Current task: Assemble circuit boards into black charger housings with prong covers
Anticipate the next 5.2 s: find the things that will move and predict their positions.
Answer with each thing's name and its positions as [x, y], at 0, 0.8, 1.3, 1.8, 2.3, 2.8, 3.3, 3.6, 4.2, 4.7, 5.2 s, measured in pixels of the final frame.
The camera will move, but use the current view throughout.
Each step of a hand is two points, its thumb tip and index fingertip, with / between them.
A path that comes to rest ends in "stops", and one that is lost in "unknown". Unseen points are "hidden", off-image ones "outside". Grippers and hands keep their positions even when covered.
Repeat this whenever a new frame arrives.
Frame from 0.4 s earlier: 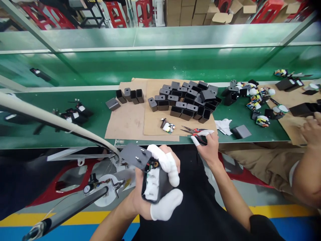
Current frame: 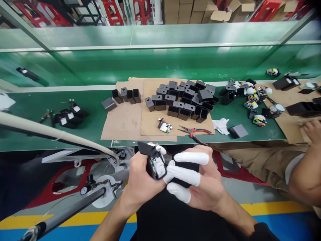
red-handled needle-nose pliers: [193, 133] [193, 133] [193, 133] [193, 133] [193, 133] [193, 133] [193, 133] [193, 133] [193, 133] [201, 136] [196, 160]
black charger with fitted board and loose prong cover: [156, 165] [161, 169] [167, 172] [142, 133] [135, 123] [142, 129] [140, 137] [146, 138] [166, 148] [160, 144] [150, 159]
left hand: [169, 166]/[164, 159] [167, 176]/[161, 170] [177, 189]/[175, 166] [153, 135]/[144, 128] [144, 126]/[135, 120] [133, 129]/[143, 122] [129, 136]/[142, 129] [137, 137]/[139, 128] [155, 149]/[161, 140] [145, 146]/[157, 134] [133, 167]/[146, 136]
right hand: [173, 183]/[171, 172] [163, 183]/[167, 177] [166, 181]/[172, 172] [183, 138]/[181, 135] [158, 128]/[163, 123] [159, 133]/[157, 127] [183, 133]/[183, 128] [205, 137]/[208, 131] [192, 137]/[199, 125] [202, 143]/[204, 132] [196, 170]/[196, 150]

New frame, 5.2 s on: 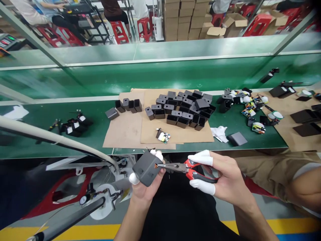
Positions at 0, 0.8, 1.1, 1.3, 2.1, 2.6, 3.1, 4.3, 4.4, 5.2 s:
red-handled needle-nose pliers: [189, 169] [192, 171] [194, 172] [195, 173] [193, 142] [189, 145] stops
black charger with fitted board and loose prong cover: [147, 168] [149, 170] [151, 172] [151, 172] [151, 164] [135, 133] [132, 137] stops
circuit board with white pad and prong cover: [163, 136] [163, 136] [163, 136] [163, 136] [163, 136] [163, 136] [178, 132] [181, 166] [181, 172] [163, 193]
empty black charger housing: [160, 114] [160, 114] [160, 114] [160, 114] [160, 114] [160, 114] [160, 114] [156, 172] [157, 173] [157, 181]
left hand: [131, 175]/[145, 145] [135, 181]/[140, 149] [138, 184]/[138, 150] [139, 185]/[140, 150] [136, 172]/[151, 157] [144, 134]/[135, 131] [147, 128]/[147, 122] [165, 174]/[156, 164] [165, 175]/[156, 166] [176, 190]/[149, 178]
right hand: [190, 179]/[189, 159] [193, 183]/[192, 162] [195, 185]/[194, 163] [196, 186]/[195, 165] [192, 145]/[195, 139] [165, 144]/[169, 132] [174, 132]/[173, 126] [185, 187]/[182, 154] [185, 197]/[183, 159] [158, 235]/[160, 186]

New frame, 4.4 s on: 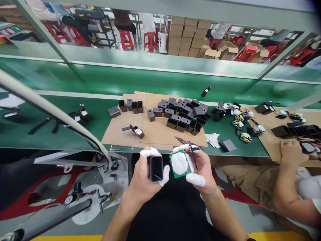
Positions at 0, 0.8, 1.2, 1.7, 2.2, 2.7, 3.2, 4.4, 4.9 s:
circuit board with white pad and prong cover: [181, 163] [164, 179] [162, 177] [165, 176] [164, 177] [163, 174] [163, 171] [163, 168] [169, 175]
empty black charger housing: [156, 169] [156, 175] [155, 174] [156, 173] [155, 173] [155, 172] [155, 171] [155, 170] [158, 174]
left hand: [165, 168]/[158, 158] [175, 181]/[153, 166] [174, 178]/[154, 165] [169, 175]/[153, 163] [175, 180]/[154, 165] [173, 176]/[156, 162] [173, 176]/[156, 162] [168, 171]/[156, 160] [169, 176]/[156, 164]
right hand: [185, 180]/[184, 151] [161, 210]/[167, 166] [159, 204]/[162, 166] [163, 203]/[167, 163] [161, 202]/[164, 165] [159, 196]/[162, 162] [160, 191]/[162, 161] [160, 189]/[159, 159] [167, 198]/[169, 164]

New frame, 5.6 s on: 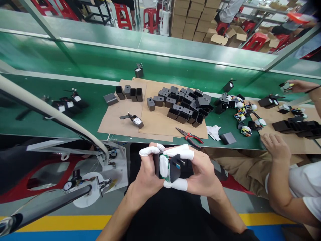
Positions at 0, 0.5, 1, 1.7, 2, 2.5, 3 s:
circuit board with white pad and prong cover: [168, 167] [169, 165] [181, 158] [212, 153] [212, 147] [196, 156] [214, 210]
empty black charger housing: [157, 165] [158, 163] [167, 159] [195, 155] [197, 148] [172, 157] [184, 190]
left hand: [174, 170]/[159, 156] [172, 167]/[160, 154] [179, 163]/[168, 150] [207, 163]/[197, 144] [204, 158]/[202, 137] [178, 166]/[173, 144] [194, 202]/[190, 172]
right hand: [165, 184]/[168, 157] [165, 181]/[167, 156] [177, 173]/[180, 151] [209, 161]/[214, 145] [209, 155]/[216, 140] [189, 171]/[194, 149] [203, 226]/[218, 195]

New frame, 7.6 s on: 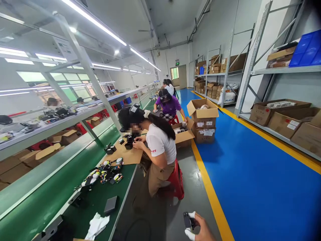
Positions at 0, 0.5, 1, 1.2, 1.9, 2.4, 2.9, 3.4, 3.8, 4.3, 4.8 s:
circuit board with white pad and prong cover: [189, 220] [145, 232] outside hidden hidden hidden hidden hidden hidden hidden hidden
right hand: [186, 231]/[186, 218] outside/[144, 229] unknown

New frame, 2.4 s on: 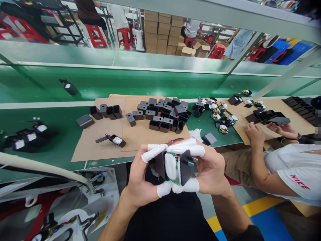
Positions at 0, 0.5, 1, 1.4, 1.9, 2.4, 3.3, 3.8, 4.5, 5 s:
circuit board with white pad and prong cover: [176, 167] [174, 167] [173, 165] [172, 164] [172, 166] [175, 173] [172, 173] [178, 174] [174, 173] [172, 171]
empty black charger housing: [159, 165] [159, 165] [159, 165] [159, 164] [159, 167] [160, 172] [158, 172] [161, 170] [160, 172] [159, 172]
left hand: [175, 181]/[164, 148] [175, 180]/[164, 148] [175, 181]/[165, 149] [174, 177]/[166, 151] [171, 178]/[165, 152] [172, 182]/[165, 154] stops
right hand: [172, 194]/[175, 153] [171, 191]/[172, 153] [170, 190]/[172, 154] [170, 183]/[169, 151] [171, 184]/[170, 153] [174, 194]/[174, 159] [170, 192]/[169, 161] [176, 193]/[179, 162] [172, 194]/[172, 161] [170, 191]/[170, 161]

